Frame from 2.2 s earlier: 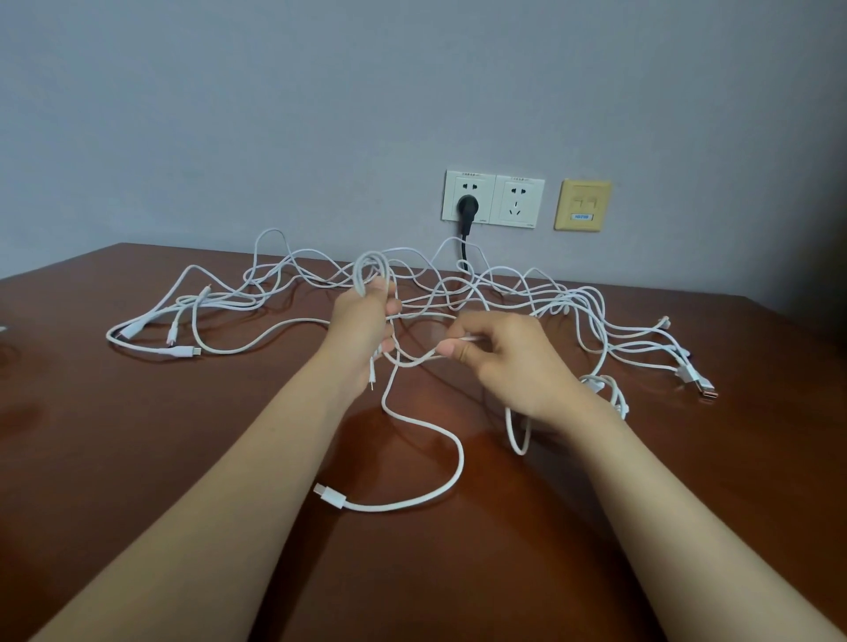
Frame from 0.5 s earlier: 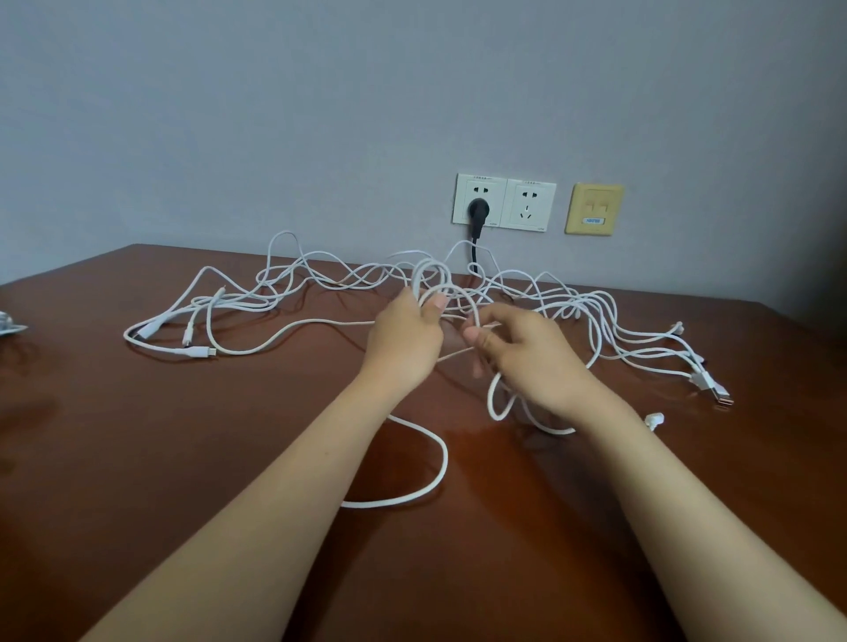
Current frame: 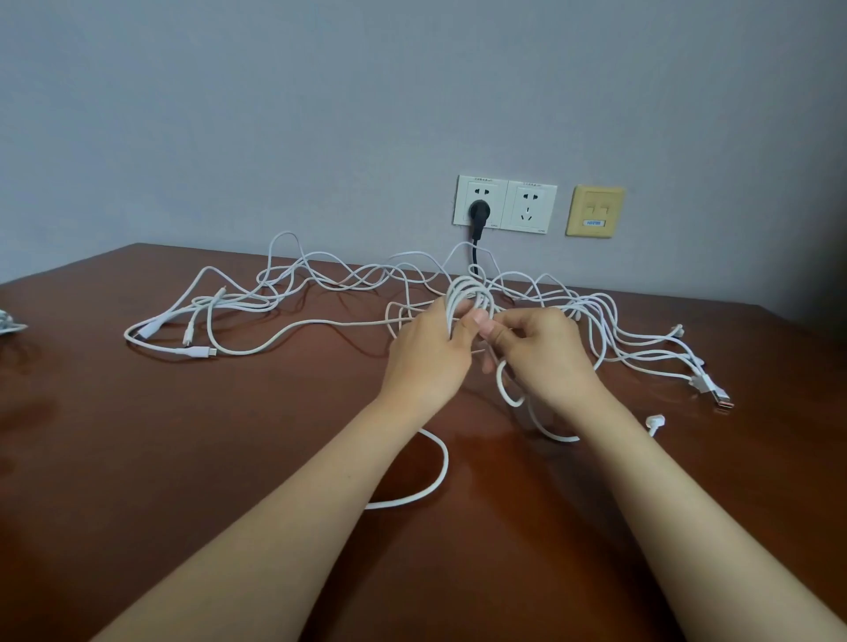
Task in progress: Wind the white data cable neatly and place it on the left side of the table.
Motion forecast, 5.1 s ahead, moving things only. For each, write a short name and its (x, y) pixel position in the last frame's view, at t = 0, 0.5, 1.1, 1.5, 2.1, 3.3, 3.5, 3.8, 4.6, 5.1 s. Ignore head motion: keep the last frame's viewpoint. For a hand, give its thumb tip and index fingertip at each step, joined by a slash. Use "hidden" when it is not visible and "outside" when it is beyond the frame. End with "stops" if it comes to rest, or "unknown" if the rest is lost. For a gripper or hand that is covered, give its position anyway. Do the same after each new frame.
white data cable with orange-tipped plug: (468, 318) (450, 308) (401, 301) (423, 297) (477, 332) (374, 297) (435, 305) (417, 302) (446, 326) (374, 313)
left hand: (478, 302)/(478, 309) (459, 279)/(477, 304) (397, 263)/(423, 279) (440, 271)/(444, 298) (477, 332)/(488, 339) (377, 267)/(398, 285) (438, 285)/(446, 317) (425, 283)/(442, 311) (464, 290)/(453, 344) (364, 250)/(380, 283)
right hand: (474, 309)/(487, 357) (460, 333)/(469, 370) (468, 367)/(453, 363) (450, 337)/(458, 360) (479, 316)/(464, 287) (513, 388)/(470, 379) (483, 371)/(454, 349) (448, 348)/(464, 369) (447, 338)/(456, 350) (511, 354)/(496, 330)

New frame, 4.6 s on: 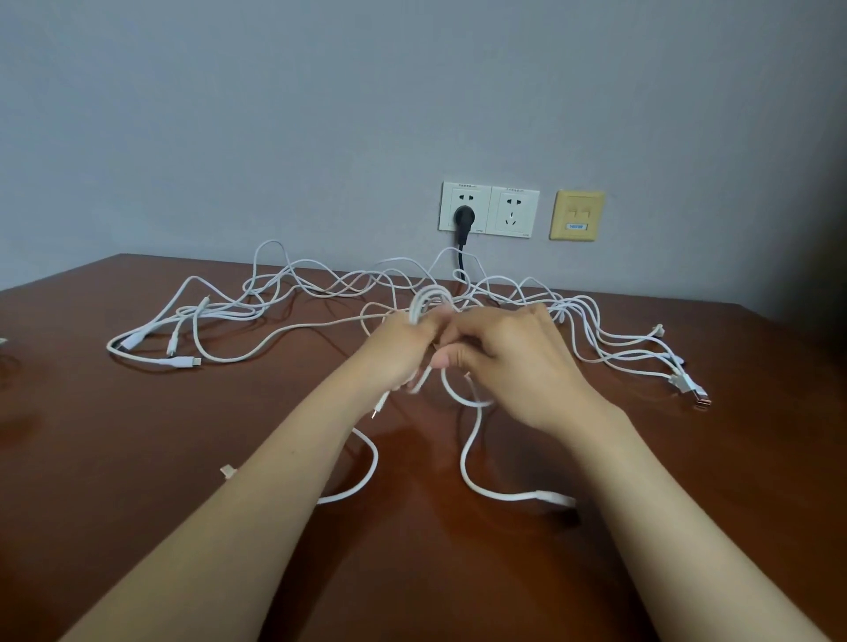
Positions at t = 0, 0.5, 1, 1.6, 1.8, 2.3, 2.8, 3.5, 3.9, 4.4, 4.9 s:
white data cable with orange-tipped plug: (427, 331) (357, 320) (393, 330) (461, 329) (468, 328) (479, 357) (481, 360) (478, 380) (451, 295) (441, 314) (471, 367)
left hand: (445, 295)/(436, 348) (346, 258)/(362, 290) (414, 278)/(425, 312) (458, 327)/(467, 340) (466, 334)/(475, 321) (526, 396)/(511, 364) (480, 356)/(487, 378) (464, 376)/(458, 404) (441, 298)/(454, 319) (421, 314)/(423, 338) (435, 365)/(464, 349)
right hand: (428, 343)/(438, 354) (493, 357)/(479, 334) (444, 332)/(417, 312) (449, 288)/(458, 313) (452, 286)/(479, 315) (491, 287)/(509, 339) (487, 285)/(505, 329) (469, 322)/(488, 330) (462, 319)/(473, 363) (427, 353)/(444, 375) (454, 333)/(464, 348)

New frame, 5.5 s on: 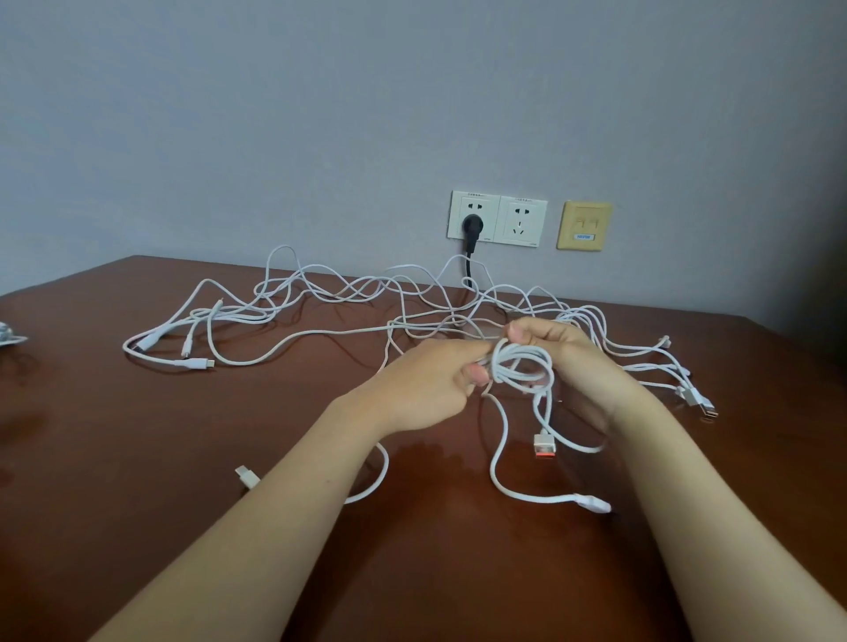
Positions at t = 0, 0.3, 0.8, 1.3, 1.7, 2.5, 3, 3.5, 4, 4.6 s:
white data cable with orange-tipped plug: (510, 364) (507, 343) (436, 303) (427, 300) (387, 294) (416, 305) (473, 364) (523, 361) (496, 319) (456, 302)
left hand: (474, 365)/(501, 388) (477, 344)/(497, 362) (419, 310)/(438, 330) (415, 307)/(439, 314) (367, 302)/(379, 297) (401, 314)/(410, 322) (446, 378)/(463, 385) (497, 367)/(503, 389) (481, 322)/(480, 304) (440, 308)/(446, 289)
right hand: (504, 336)/(496, 352) (497, 337)/(486, 339) (448, 352)/(470, 379) (448, 353)/(434, 362) (440, 376)/(465, 407) (454, 362)/(490, 334) (449, 338)/(467, 365) (492, 336)/(498, 343) (499, 325)/(505, 317) (460, 325)/(471, 324)

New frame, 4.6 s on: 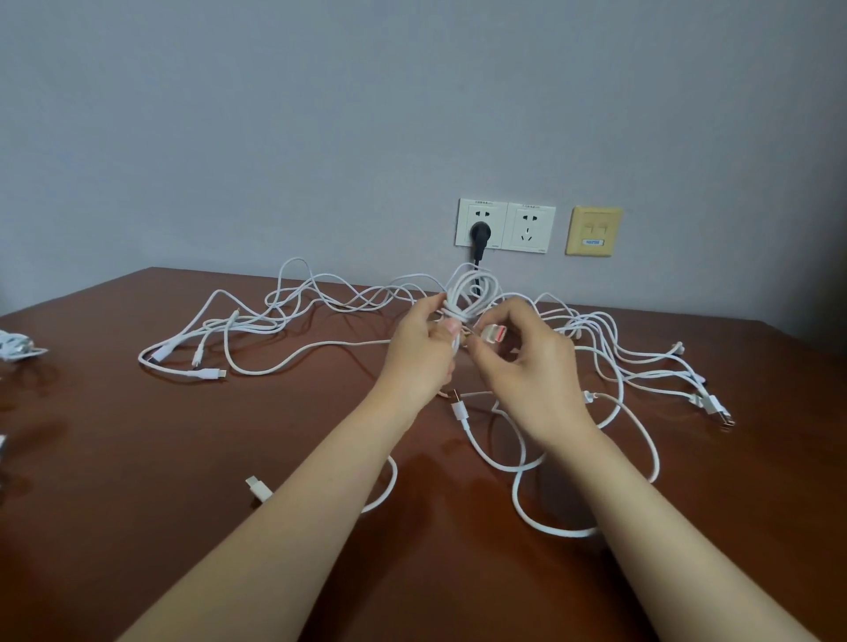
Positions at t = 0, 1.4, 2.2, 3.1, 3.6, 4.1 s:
white data cable with orange-tipped plug: (463, 311) (482, 330) (491, 333) (479, 343) (487, 343) (485, 337)
left hand: (447, 317)/(454, 298) (475, 321)/(498, 321) (482, 335)/(482, 321) (478, 330)/(480, 298) (483, 345)/(489, 306) (478, 347)/(485, 308)
right hand: (468, 334)/(478, 334) (483, 307)/(489, 323) (492, 309)/(507, 346) (482, 324)/(468, 332) (485, 320)/(485, 320) (488, 311)/(486, 308)

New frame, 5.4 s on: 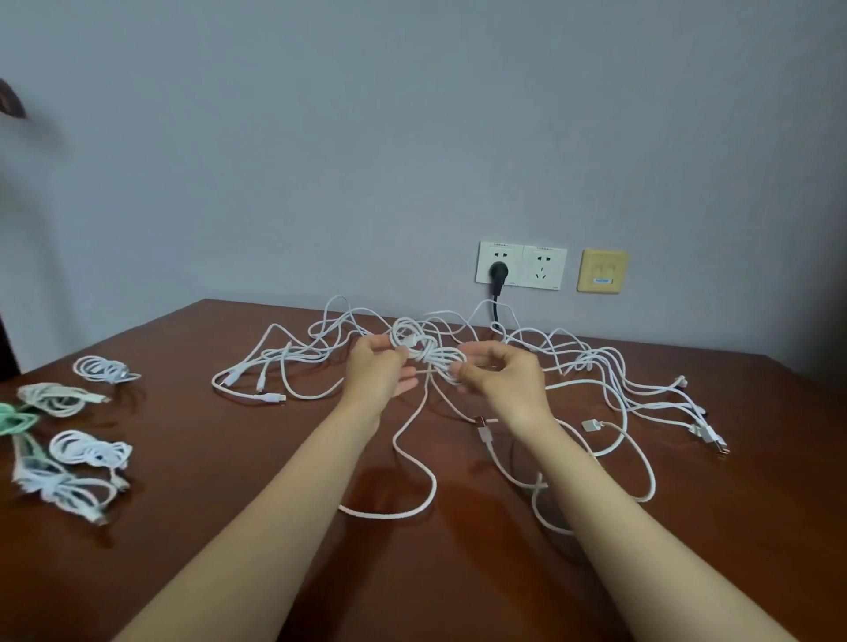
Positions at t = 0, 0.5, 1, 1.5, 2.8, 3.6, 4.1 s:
white data cable with orange-tipped plug: (426, 351) (262, 351) (160, 403) (173, 409) (162, 419) stops
white USB-C data cable: (402, 430) (402, 430) (402, 430) (402, 430) (444, 451) (542, 408) (544, 410)
left hand: (402, 348)/(395, 338) (223, 341)/(229, 342) (92, 389)/(109, 375) (92, 389)/(123, 364) (398, 455)/(423, 461) (494, 400)/(523, 410) (521, 407)/(545, 393)
right hand: (450, 366)/(457, 352) (276, 370)/(279, 349) (159, 421)/(163, 403) (190, 401)/(189, 391) (459, 449)/(439, 453) (543, 394)/(530, 372) (609, 394)/(579, 388)

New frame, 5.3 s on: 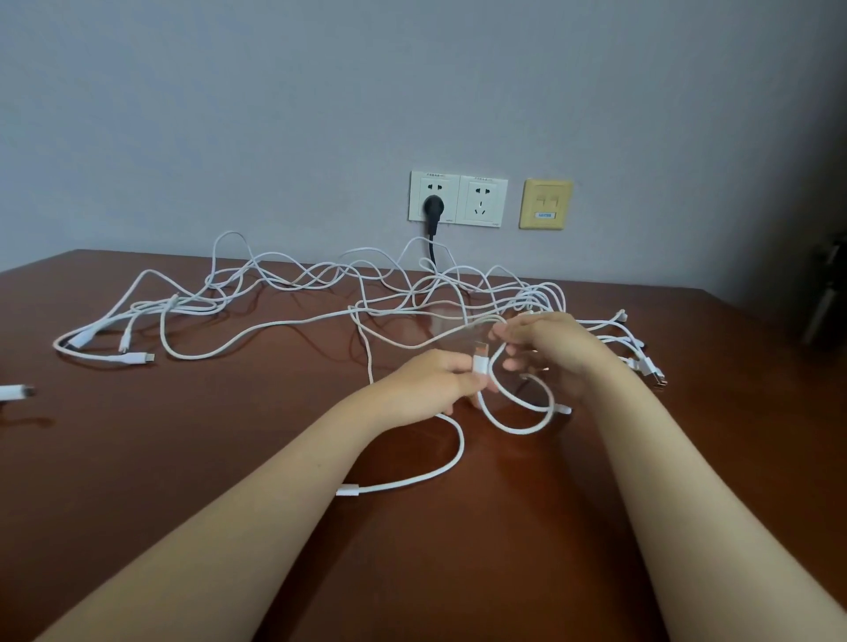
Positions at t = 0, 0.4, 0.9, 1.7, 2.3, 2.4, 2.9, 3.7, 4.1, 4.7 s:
white USB data cable: (457, 328) (469, 322) (433, 316) (416, 303) (448, 327) (444, 324) (392, 308) (378, 300) (405, 323) (431, 352)
left hand: (482, 376)/(502, 390) (463, 341)/(495, 344) (411, 297)/(415, 310) (377, 307)/(378, 304) (448, 321)/(472, 325) (439, 318)/(462, 324) (381, 289)/(398, 309) (373, 285)/(373, 300) (390, 314)/(397, 315) (430, 349)/(446, 369)
right hand: (492, 332)/(489, 340) (490, 303)/(490, 311) (469, 314)/(461, 329) (444, 323)/(442, 347) (445, 336)/(431, 362) (441, 341)/(430, 376) (374, 368)/(388, 396) (437, 343)/(447, 378) (418, 330)/(424, 350) (418, 341)/(481, 327)

